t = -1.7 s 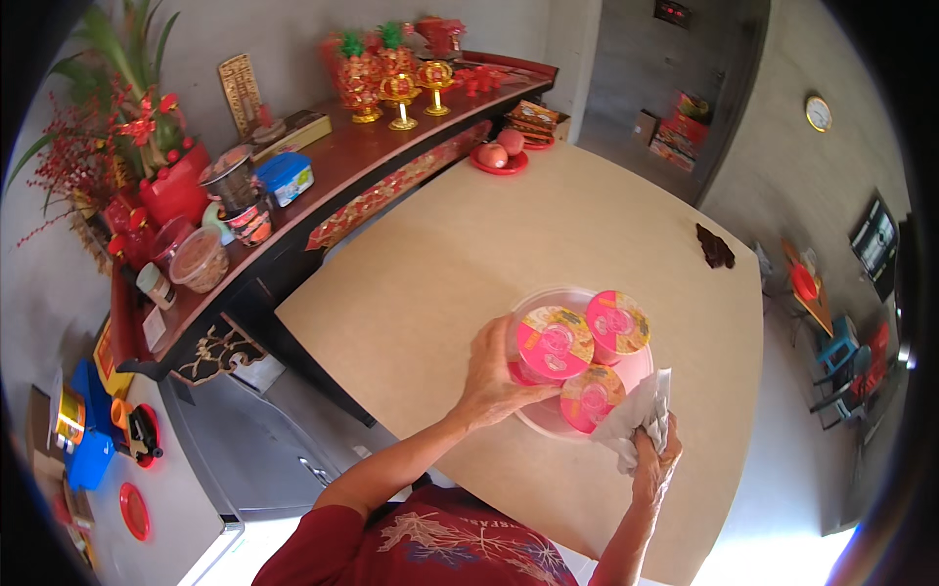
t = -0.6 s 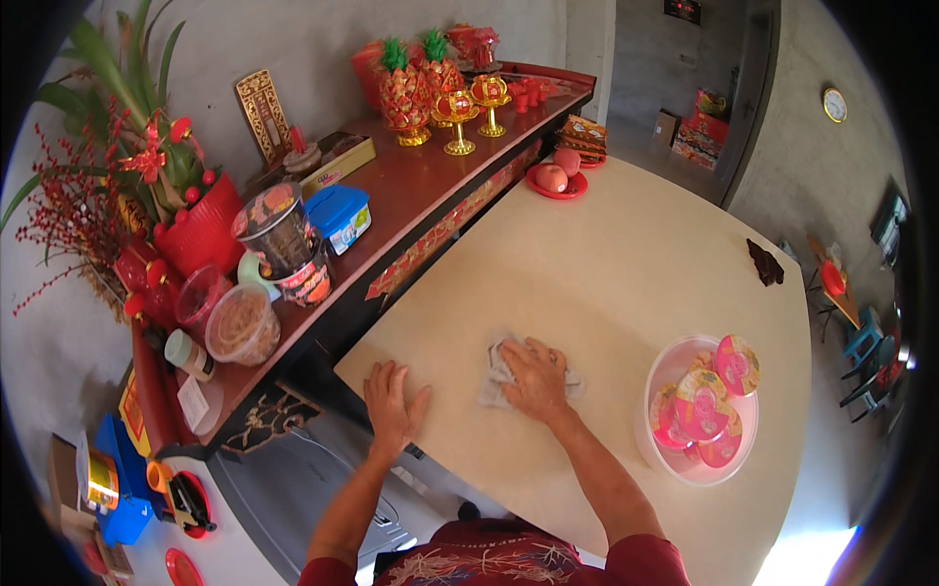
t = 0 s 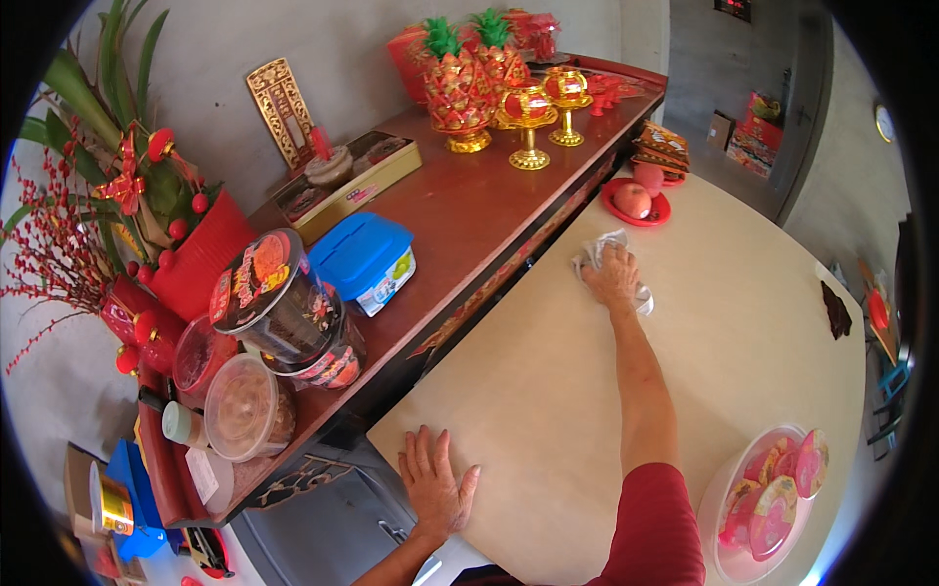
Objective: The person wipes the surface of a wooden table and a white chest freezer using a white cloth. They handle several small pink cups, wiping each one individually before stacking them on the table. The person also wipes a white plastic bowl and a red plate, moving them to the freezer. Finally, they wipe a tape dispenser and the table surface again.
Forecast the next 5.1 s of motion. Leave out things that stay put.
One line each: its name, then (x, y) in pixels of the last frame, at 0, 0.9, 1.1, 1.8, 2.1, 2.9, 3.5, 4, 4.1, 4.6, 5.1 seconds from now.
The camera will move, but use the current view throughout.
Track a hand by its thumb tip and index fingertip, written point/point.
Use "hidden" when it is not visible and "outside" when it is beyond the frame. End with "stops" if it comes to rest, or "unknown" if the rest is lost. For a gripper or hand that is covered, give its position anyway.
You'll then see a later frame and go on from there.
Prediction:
white cloth: (610, 270) (614, 352) (513, 398) (445, 449) (515, 520) hidden outside (689, 547) (717, 509) (627, 536) (670, 515)
pink noodle cup: (769, 519) (769, 519) (769, 519) (769, 519) (769, 519) (769, 519) (735, 569) outside outside (636, 563) (605, 534)
left hand: (479, 470)/(444, 433) (448, 496)/(413, 455) (422, 493)/(396, 457) (383, 510)/(396, 496) (415, 524)/(423, 507) (737, 538)/(732, 466) (719, 573)/(725, 528) (672, 584)/(669, 547) (664, 569)/(665, 546) (645, 574)/(648, 516) (611, 561)/(602, 478)
right hand: (585, 268)/(605, 246) (602, 358)/(606, 328) (505, 423)/(495, 392) (439, 480)/(418, 455) (523, 551)/(491, 539) unknown

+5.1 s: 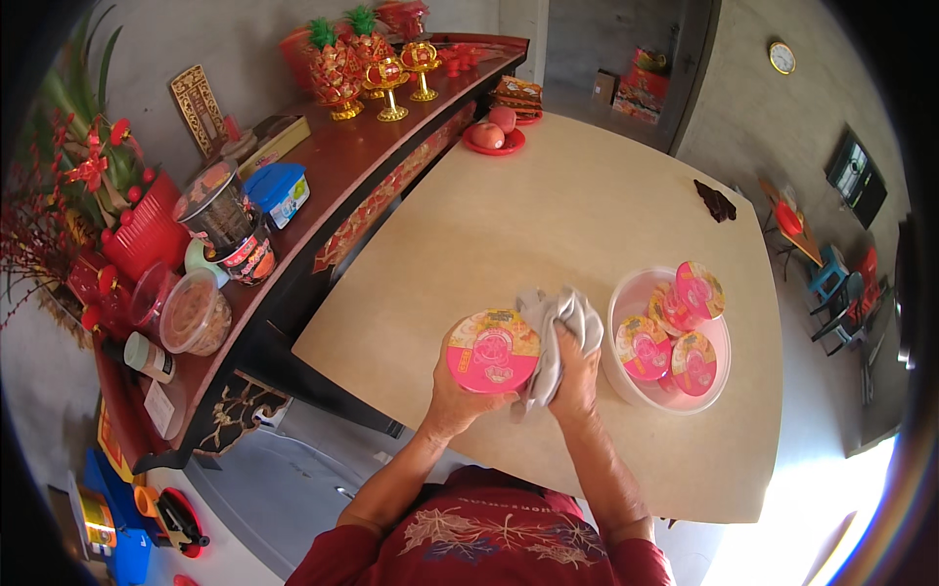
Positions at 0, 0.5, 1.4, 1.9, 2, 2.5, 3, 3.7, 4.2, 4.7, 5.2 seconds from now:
white cloth: (555, 340) (571, 390) (564, 388) (579, 351) (572, 358) (537, 360) (536, 389) (559, 369) (554, 358) (540, 358) (535, 388)
pink noodle cup: (491, 353) (482, 353) (484, 372) (507, 392) (507, 392) (526, 413) (450, 357) (502, 374) (488, 364) (483, 390) (493, 412)
left hand: (517, 395)/(482, 321) (471, 371)/(455, 315) (455, 387)/(477, 346) (511, 425)/(456, 344) (517, 433)/(451, 339) (519, 456)/(479, 347) (424, 376)/(431, 341) (469, 382)/(504, 350) (464, 377)/(494, 343) (465, 400)/(481, 363) (480, 389)/(487, 364)
right hand: (558, 327)/(553, 305) (560, 420)/(565, 383) (558, 411)/(562, 378) (568, 374)/(572, 337) (563, 394)/(560, 351) (534, 370)/(519, 345) (545, 388)/(549, 353) (537, 389)/(547, 353) (536, 382)/(535, 349) (551, 381)/(542, 349) (537, 425)/(512, 408)

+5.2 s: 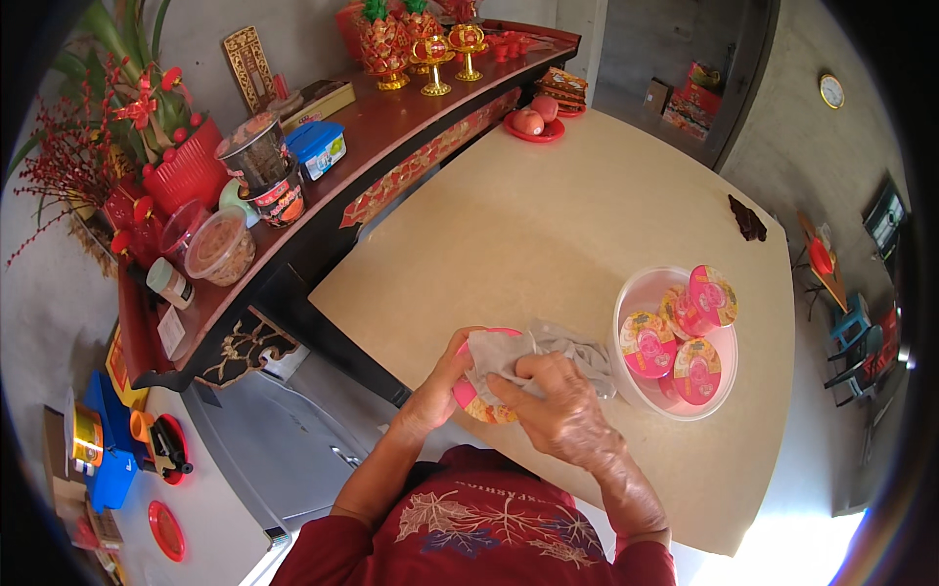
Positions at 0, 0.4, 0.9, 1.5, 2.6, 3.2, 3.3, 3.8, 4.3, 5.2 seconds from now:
white cloth: (531, 360) (547, 359) (546, 347) (514, 354) (554, 376) (551, 369) (554, 369) (557, 400) (605, 445) (623, 385)
pink noodle cup: (487, 379) (501, 357) (493, 345) (484, 364) (423, 287) (390, 238) (394, 233) (408, 212) stops
pink noodle cup: (709, 299) (709, 299) (709, 299) (709, 299) (709, 299) (709, 299) (709, 299) (709, 299) (708, 298) (555, 348)
left hand: (479, 354)/(491, 333) (466, 336)/(493, 341) (481, 331)/(480, 317) (507, 387)/(457, 296) (400, 276)/(414, 275) (369, 223)/(376, 242) (372, 220)/(375, 238) (441, 216)/(416, 205) (696, 337)/(675, 259) (562, 386)/(536, 318)
right hand: (527, 399)/(504, 375) (504, 391)/(479, 371) (533, 359)/(520, 331) (522, 369)/(496, 348) (533, 388)/(530, 371) (524, 401)/(528, 367) (526, 402)/(527, 368) (533, 431)/(528, 404) (588, 472)/(586, 445) (614, 393)/(623, 358)

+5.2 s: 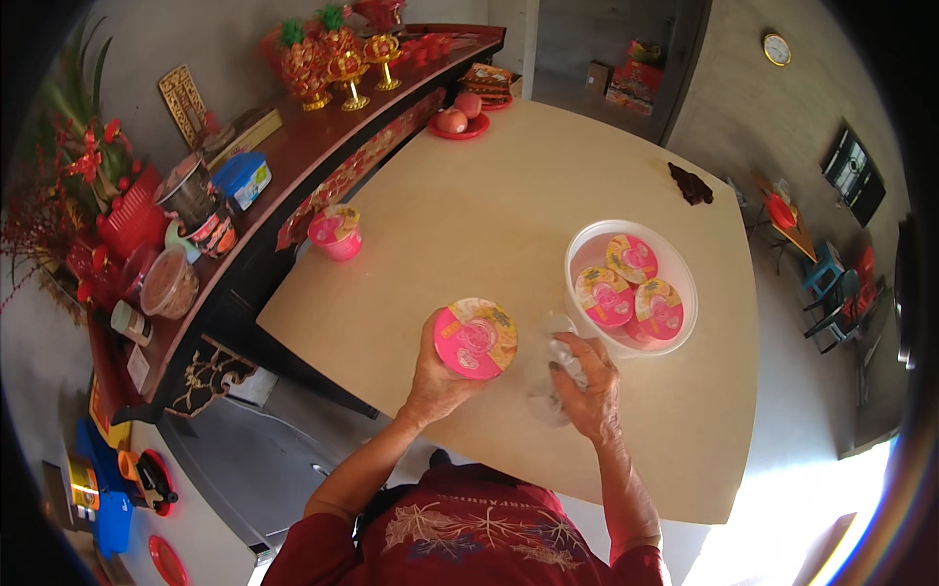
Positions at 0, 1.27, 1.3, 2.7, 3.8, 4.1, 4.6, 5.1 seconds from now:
white cloth: (559, 366) (475, 365) (480, 354) (493, 348) (497, 338) (441, 338) (455, 318) (455, 319)
pink noodle cup: (475, 338) (454, 367) (456, 365) (426, 343) (408, 344) (401, 311) stops
left hand: (496, 375)/(460, 312) (484, 389)/(458, 336) (486, 391)/(459, 336) (403, 325)/(441, 311) (388, 346)/(410, 309) (374, 309)/(413, 288) (403, 318)/(427, 306) (391, 304)/(435, 302)
right hand: (552, 376)/(554, 339) (479, 386)/(451, 356) (479, 374)/(453, 342) (502, 378)/(490, 333) (489, 328)/(476, 297) (451, 357)/(449, 314) (464, 332)/(453, 283) (469, 360)/(440, 325)

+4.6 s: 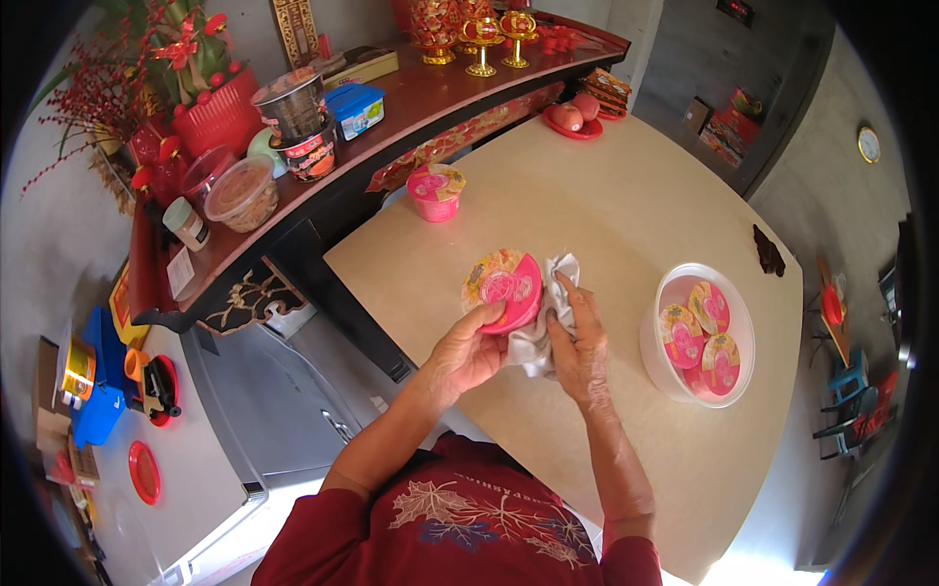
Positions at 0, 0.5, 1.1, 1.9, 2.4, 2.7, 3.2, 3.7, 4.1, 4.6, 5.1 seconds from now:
white cloth: (546, 315) (551, 318) (565, 336) (584, 356) (559, 362) (569, 364) (577, 364) (554, 367) (553, 367) (558, 371) (545, 382)
pink noodle cup: (503, 292) (499, 287) (510, 296) (521, 353) (519, 360) (526, 374) (524, 392) (447, 216) (432, 163) (439, 166) (439, 166)
left hand: (497, 300)/(517, 294) (487, 283)/(527, 292) (488, 290)/(530, 306) (531, 365)/(497, 307) (530, 392)/(500, 305) (532, 411)/(509, 308) (515, 404)/(532, 327) (441, 220)/(443, 203) (432, 155)/(424, 165) (421, 153)/(407, 168) (669, 356)/(684, 294)
right hand: (549, 331)/(555, 281) (549, 362)/(539, 320) (569, 375)/(566, 329) (588, 386)/(573, 345) (582, 389)/(550, 356) (590, 376)/(553, 350) (585, 366)/(559, 330) (564, 371)/(555, 340) (561, 379)/(552, 345) (557, 380)/(550, 346) (539, 382)/(536, 363)

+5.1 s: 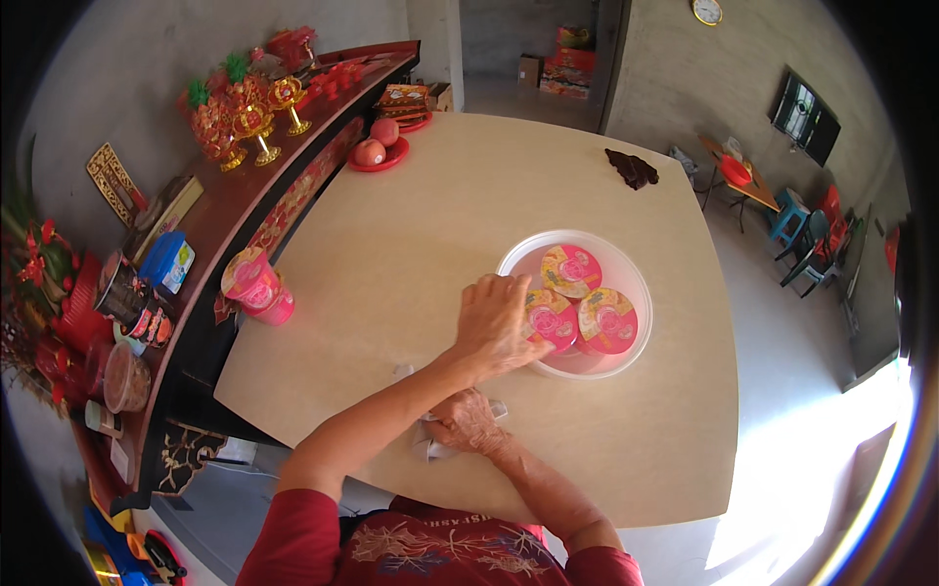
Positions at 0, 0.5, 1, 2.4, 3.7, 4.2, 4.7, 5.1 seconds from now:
white cloth: (440, 420) (441, 425) (440, 399) (389, 388) (438, 407) (446, 404) (440, 403) (422, 383)
pink noodle cup: (547, 321) (523, 288) (359, 393) (381, 397) (362, 397) (399, 453) (390, 437) (373, 377)
left hand: (544, 342)/(527, 277) (534, 329)/(499, 244) (387, 424)/(334, 359) (410, 408)/(371, 371) (344, 391)/(359, 364) (397, 471)/(372, 368) (382, 440)/(361, 352) (349, 367)/(379, 349)
right hand: (434, 424)/(422, 408) (426, 423)/(406, 395) (446, 390)/(432, 364) (400, 394)/(368, 376) (452, 399)/(425, 376) (457, 399)/(417, 384) (441, 391)/(411, 370) (429, 390)/(423, 351)

